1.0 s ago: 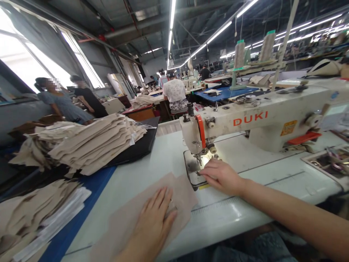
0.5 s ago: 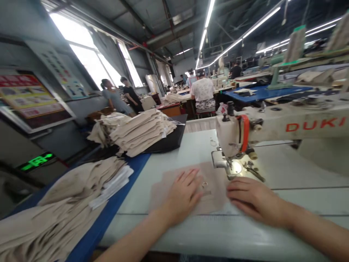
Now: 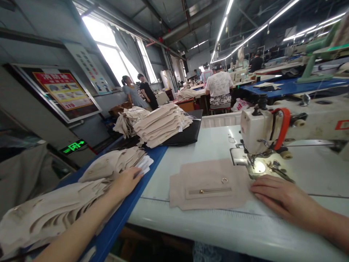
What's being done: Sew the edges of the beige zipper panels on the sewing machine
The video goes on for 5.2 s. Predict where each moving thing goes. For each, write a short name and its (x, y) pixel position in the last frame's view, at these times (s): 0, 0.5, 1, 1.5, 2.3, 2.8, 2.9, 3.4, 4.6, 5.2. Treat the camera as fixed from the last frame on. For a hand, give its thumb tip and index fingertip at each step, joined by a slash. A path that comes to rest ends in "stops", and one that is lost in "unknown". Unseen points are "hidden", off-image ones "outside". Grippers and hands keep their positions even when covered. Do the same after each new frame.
beige zipper panel: (210, 186) (210, 186) (210, 186) (210, 186) (210, 186) (214, 182) (214, 182) (213, 180) (213, 178) (214, 177)
small white label: hidden (136, 170) (137, 158) (246, 177) (245, 172) (246, 174) (246, 174) (249, 173) (247, 172) (226, 165)
left hand: (140, 172)/(142, 171) (138, 168)/(139, 171) (136, 159)/(138, 159) (235, 180)/(238, 177) (244, 174)/(244, 175) (243, 173)/(243, 177) (243, 173)/(244, 177) (246, 172)/(247, 176) (241, 173)/(247, 176) (247, 179)/(251, 171)
right hand: (259, 194)/(249, 195) (259, 194)/(249, 194) (258, 193)/(250, 195) (255, 174)/(251, 179) (253, 172)/(251, 172) (257, 190)/(251, 189) (257, 190)/(251, 189) (257, 190)/(250, 188) (253, 179)/(249, 178) (255, 175)/(254, 176)

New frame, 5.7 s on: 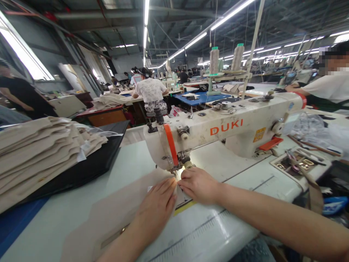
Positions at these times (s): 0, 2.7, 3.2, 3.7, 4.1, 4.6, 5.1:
beige zipper panel: (130, 217) outside outside stops
beige zipper panel: hidden hidden hidden hidden hidden outside (109, 260)
left hand: (174, 195)/(177, 183) outside outside unknown
right hand: (180, 187)/(181, 188) (183, 192)/(181, 199) (184, 200)/(178, 201) (183, 197)/(180, 201) (183, 195)/(181, 200) (184, 192)/(181, 196) (172, 240)/(164, 243)

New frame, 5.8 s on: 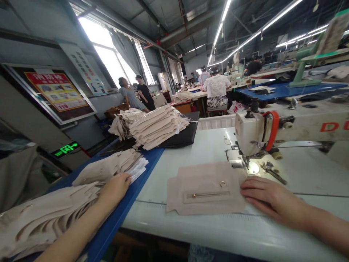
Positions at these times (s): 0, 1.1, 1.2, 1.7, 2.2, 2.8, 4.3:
beige zipper panel: (206, 189) (206, 189) (206, 189) (206, 189) (206, 189) (209, 179) (208, 179)
small white label: hidden hidden (133, 166) (230, 173) (235, 177) (242, 176) (219, 171)
right hand: (249, 198)/(240, 199) (249, 198)/(239, 200) (248, 198)/(239, 199) (253, 198)/(244, 195) (252, 200)/(248, 200) (250, 202)/(250, 201) (248, 181)/(245, 180)

